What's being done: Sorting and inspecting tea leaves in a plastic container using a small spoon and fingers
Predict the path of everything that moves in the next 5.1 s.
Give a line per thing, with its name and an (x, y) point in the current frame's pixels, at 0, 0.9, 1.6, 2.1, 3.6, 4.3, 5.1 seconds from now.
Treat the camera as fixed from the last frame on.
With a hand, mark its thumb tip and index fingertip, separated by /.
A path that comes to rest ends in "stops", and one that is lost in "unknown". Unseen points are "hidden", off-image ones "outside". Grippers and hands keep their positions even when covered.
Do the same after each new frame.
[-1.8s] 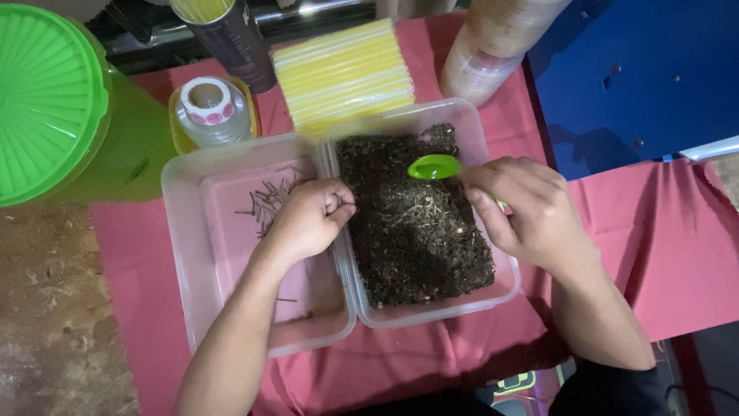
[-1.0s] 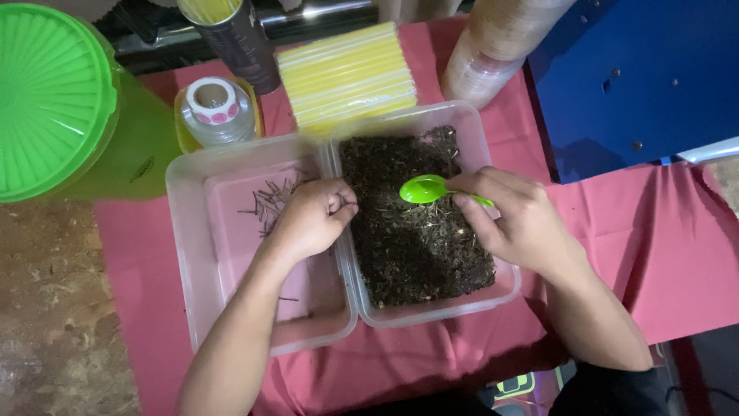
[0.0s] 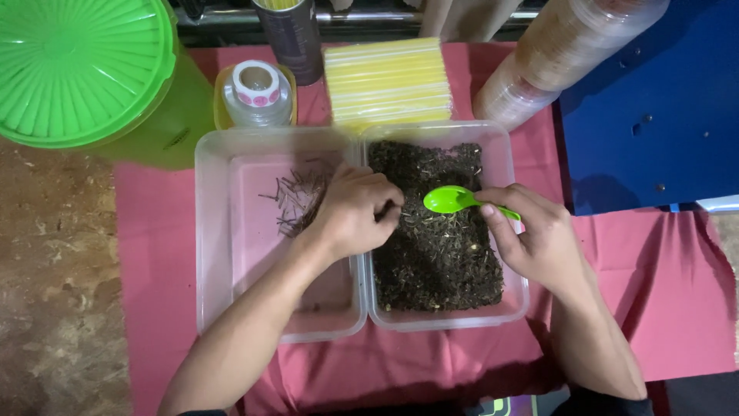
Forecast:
small green plastic spoon: (458, 200) (458, 199) (468, 197) (474, 194) (469, 201) (497, 197) (498, 210)
left hand: (398, 205)/(398, 207) (397, 207)/(395, 210) (395, 197)/(398, 195) (396, 201)/(397, 198) (319, 233)/(319, 228) (389, 206)/(395, 200) (395, 206)/(401, 201)
right hand: (484, 203)/(471, 200) (484, 203)/(471, 200) (491, 200)/(478, 199) (493, 200)/(481, 196) (493, 211)/(482, 203) (514, 199)/(512, 186) (509, 197)/(519, 200)

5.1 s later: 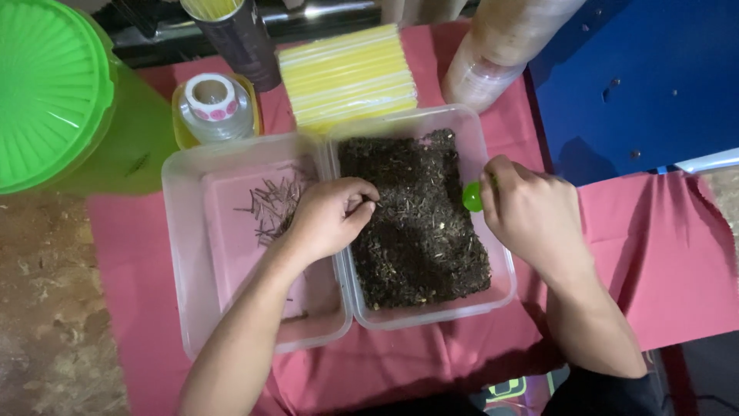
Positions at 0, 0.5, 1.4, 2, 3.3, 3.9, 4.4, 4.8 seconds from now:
small green plastic spoon: (475, 194) (459, 223) (438, 175) (446, 178) (449, 183) (468, 194) (457, 226) (441, 241)
left hand: (369, 202)/(375, 197) (369, 205)/(377, 199) (371, 205)/(378, 193) (378, 202)/(386, 182) (381, 192)/(385, 193) (360, 185)/(365, 196) (375, 188)/(373, 194) (377, 193)/(371, 198)
right hand: (483, 180)/(494, 181) (457, 201)/(463, 201) (460, 200)/(455, 190) (463, 181)/(458, 180) (464, 189)/(456, 186) (481, 191)/(486, 191) (459, 211)/(465, 215) (445, 229)/(450, 232)

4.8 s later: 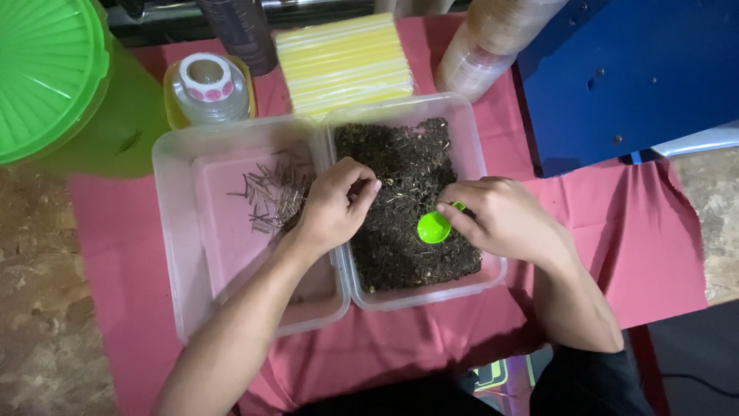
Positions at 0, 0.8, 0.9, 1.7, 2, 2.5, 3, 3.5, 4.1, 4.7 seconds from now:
small green plastic spoon: (439, 223) (441, 217) (444, 213) (434, 162) (433, 165) (431, 168) (423, 177) (424, 177) (435, 156) (424, 168)
left hand: (376, 177)/(370, 181) (375, 178)/(373, 182) (375, 179)/(373, 183) (384, 189)/(386, 186) (385, 194)/(390, 190) (384, 183)/(386, 187) (304, 197)/(297, 201) (349, 192)/(348, 191) (360, 191)/(356, 188) (358, 182)/(362, 173)
right hand: (443, 210)/(447, 214) (445, 184)/(448, 202) (453, 181)/(457, 199) (455, 166)/(443, 162) (453, 169)/(443, 165) (452, 171)/(441, 169) (449, 175)/(438, 170) (439, 185)/(437, 181) (447, 173)/(443, 163) (445, 176)/(438, 173)

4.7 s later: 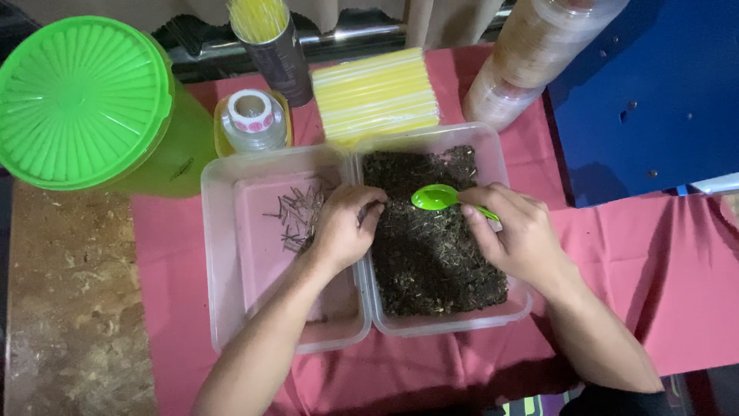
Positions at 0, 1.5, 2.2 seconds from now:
small green plastic spoon: (443, 198) (449, 213) (445, 223)
left hand: (382, 207)/(386, 198) (366, 193)/(369, 188) (336, 224)/(340, 211)

